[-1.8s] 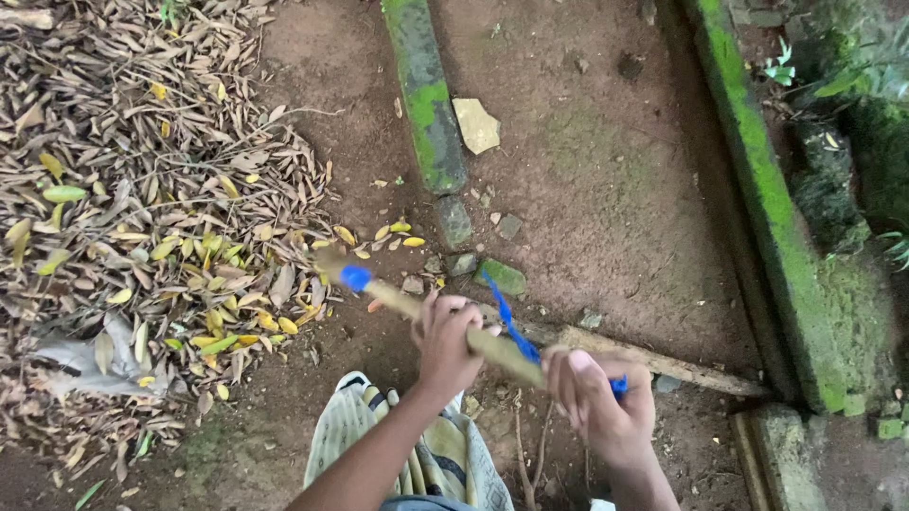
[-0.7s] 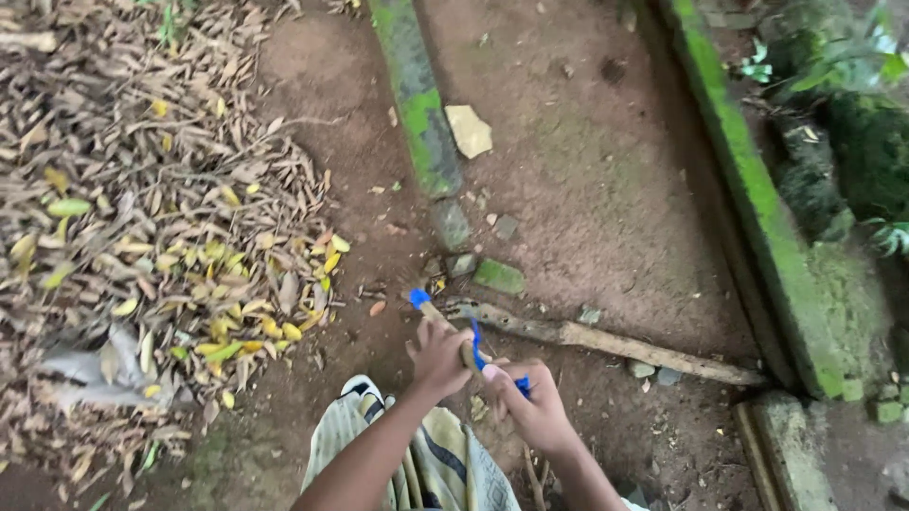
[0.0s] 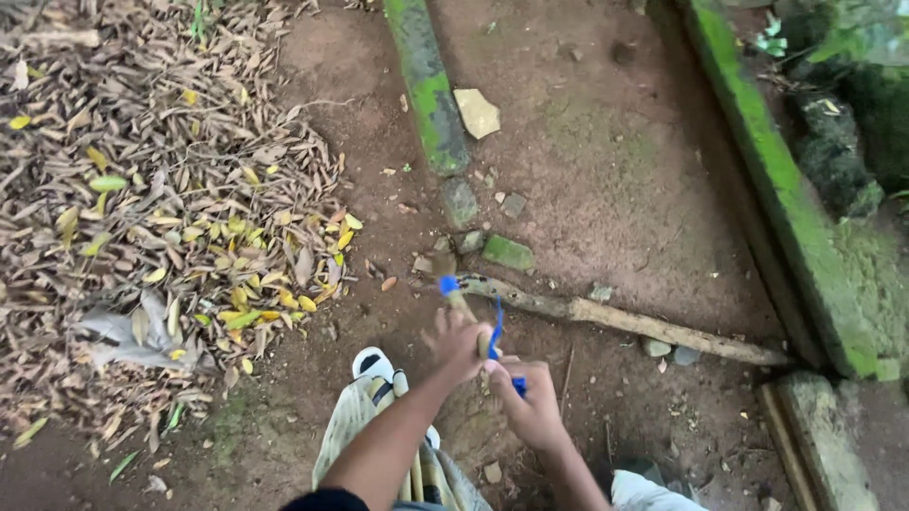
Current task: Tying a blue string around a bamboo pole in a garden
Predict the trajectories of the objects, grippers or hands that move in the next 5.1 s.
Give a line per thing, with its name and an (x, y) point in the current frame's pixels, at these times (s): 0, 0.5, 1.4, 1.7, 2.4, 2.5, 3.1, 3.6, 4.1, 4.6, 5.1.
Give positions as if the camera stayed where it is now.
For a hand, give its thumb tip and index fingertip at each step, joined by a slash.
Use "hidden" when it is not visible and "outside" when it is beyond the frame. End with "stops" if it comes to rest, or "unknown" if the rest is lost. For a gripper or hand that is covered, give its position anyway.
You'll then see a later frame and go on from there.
bamboo-handled broom with blue string: (477, 334) (498, 350) (437, 203) (466, 178) (422, 152) (436, 142) (420, 92) (444, 70) outside (234, 112) outside
left hand: (495, 347)/(489, 342) (507, 356)/(499, 343) (439, 220)/(435, 223) (481, 217)/(474, 212) (435, 201)/(431, 194) (449, 183)/(441, 175) (431, 125)/(422, 110) (457, 95)/(452, 92) (416, 57)/(406, 49) (257, 130)/(254, 144) outside
right hand: (490, 366)/(502, 402) (577, 407)/(581, 453) (472, 196)/(466, 219) (582, 116)/(575, 151) (517, 76)/(513, 122) (518, 91)/(527, 121) (476, 52)/(477, 71) (464, 56)/(477, 76) outside outside unknown

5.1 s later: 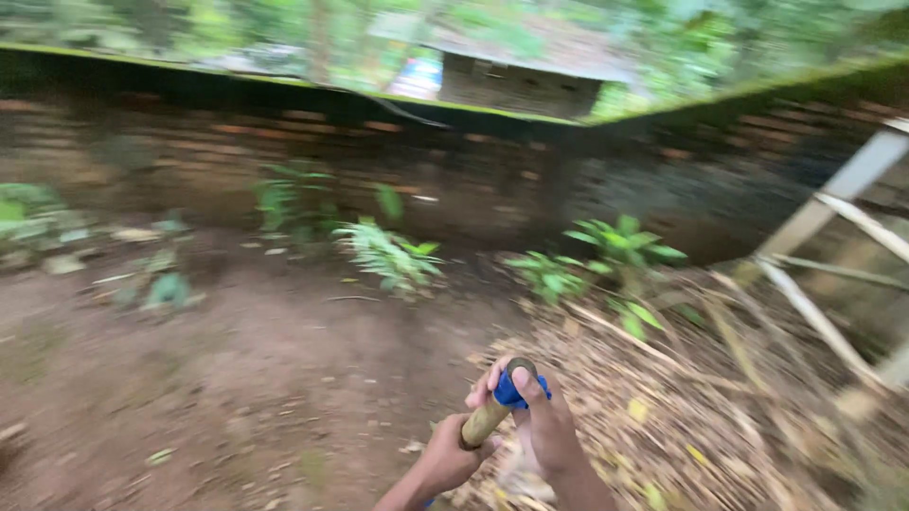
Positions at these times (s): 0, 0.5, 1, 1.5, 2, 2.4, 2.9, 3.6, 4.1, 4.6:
bamboo-handled broom with blue string: (476, 429) (251, 358) (178, 253) (178, 205) (129, 142) (117, 128) (112, 109) outside outside outside
left hand: (498, 442)/(475, 446) (295, 368)/(280, 378) (202, 280)/(146, 268) (204, 239)/(155, 222) (152, 174)/(147, 169) (141, 161)/(138, 161) (132, 140)/(128, 140) outside outside outside
right hand: (518, 372)/(494, 391) (234, 285)/(232, 319) (184, 180)/(187, 203) (181, 133)/(182, 155) (129, 81)/(131, 100) (117, 72)/(119, 89) (106, 53)/(109, 68) outside outside outside

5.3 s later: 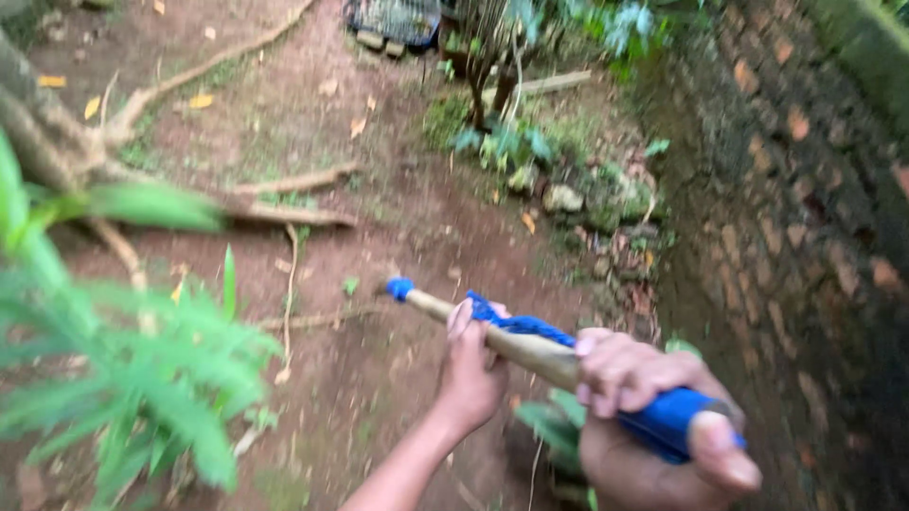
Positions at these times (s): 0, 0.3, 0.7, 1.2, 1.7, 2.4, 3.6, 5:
bamboo-handled broom with blue string: (500, 339) (496, 165) (488, 51) outside outside outside outside outside
left hand: (493, 357)/(507, 324) (492, 217)/(496, 206) (493, 127)/(484, 110) (434, 11)/outside outside outside outside outside
right hand: (717, 439)/(627, 414) (656, 60)/(597, 99) outside outside outside outside outside outside

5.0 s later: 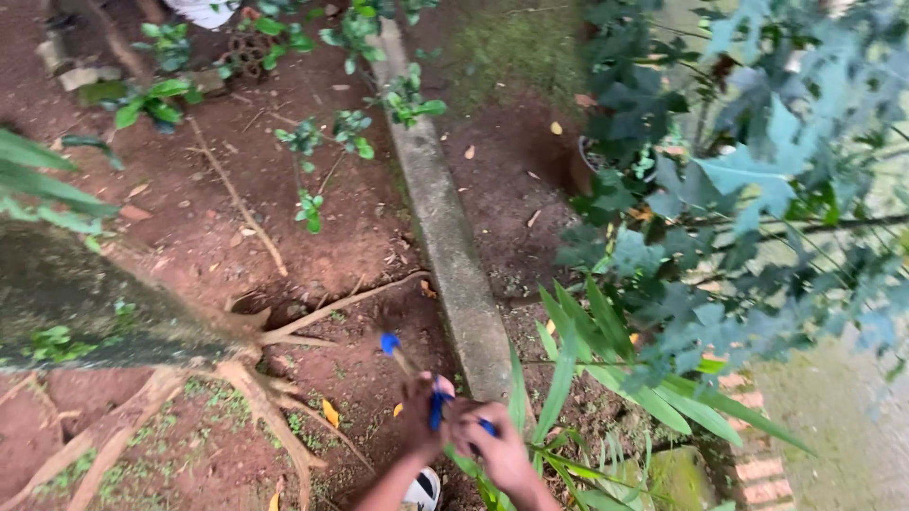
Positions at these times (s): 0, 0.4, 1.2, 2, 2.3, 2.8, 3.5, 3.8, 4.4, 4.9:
bamboo-handled broom with blue string: (429, 395) (450, 343) (523, 325) (469, 70) (500, 35) (478, 42) (483, 37) (498, 19) outside outside
left hand: (446, 396)/(451, 387) (471, 343)/(471, 345) (544, 337)/(529, 344) (480, 114)/(479, 102) (504, 75)/(508, 86) (492, 80)/(492, 80) (492, 93)/(495, 89) (514, 91)/(509, 83) (567, 26)/(569, 27) (618, 26)/(613, 32)
right hand: (455, 420)/(464, 442) (490, 359)/(491, 374) (617, 289)/(607, 353) (485, 50)/(474, 70) outside/(504, 7) (495, 16)/(480, 28) outside outside outside outside

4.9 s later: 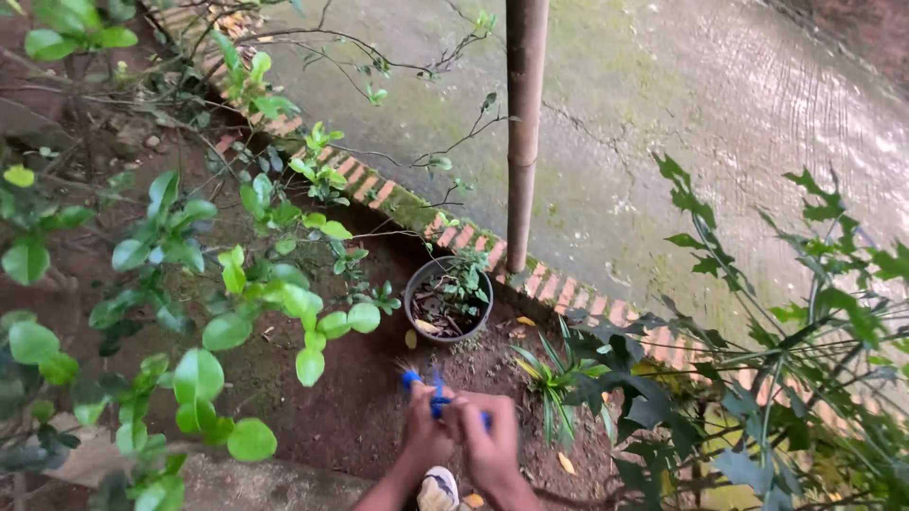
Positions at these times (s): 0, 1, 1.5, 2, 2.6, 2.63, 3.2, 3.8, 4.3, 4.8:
bamboo-handled broom with blue string: (433, 402) (460, 434) (408, 374) (420, 425) (436, 496) (437, 509) outside outside outside outside
left hand: (454, 404)/(446, 400) (466, 454)/(469, 449) (406, 385)/(412, 387) (424, 430)/(426, 434) outside outside outside outside outside outside
right hand: (455, 404)/(456, 445) (473, 431)/(453, 476) (425, 383)/(407, 426) (420, 421)/(398, 462) outside outside outside outside outside outside

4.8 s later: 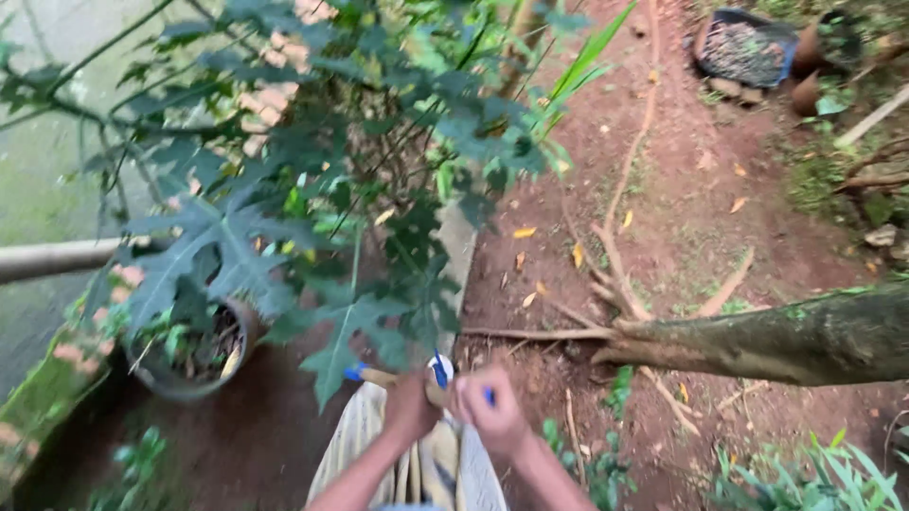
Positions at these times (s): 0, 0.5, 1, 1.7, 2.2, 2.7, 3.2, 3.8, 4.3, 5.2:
bamboo-handled broom with blue string: (426, 390) (479, 381) (574, 342) (351, 358) (204, 343) (142, 322) (148, 343) (167, 335) (125, 359) (219, 359)
left hand: (441, 403)/(435, 391) (484, 391)/(483, 381) (572, 355)/(574, 351) (381, 346)/(367, 328) (251, 335)/(245, 325) (199, 324)/(202, 304) (225, 332)/(217, 322) (224, 324)/(228, 321) (215, 366)/(205, 338) (289, 360)/(278, 364)
right hand: (456, 389)/(470, 429) (530, 401)/(534, 443) (601, 403)/(602, 444) (381, 365)/(393, 407) (207, 353)/(209, 388) (104, 335)/(103, 380) (79, 348)/(86, 394) (105, 357)/(113, 393) (53, 381)/(61, 427) (166, 379)/(180, 426)

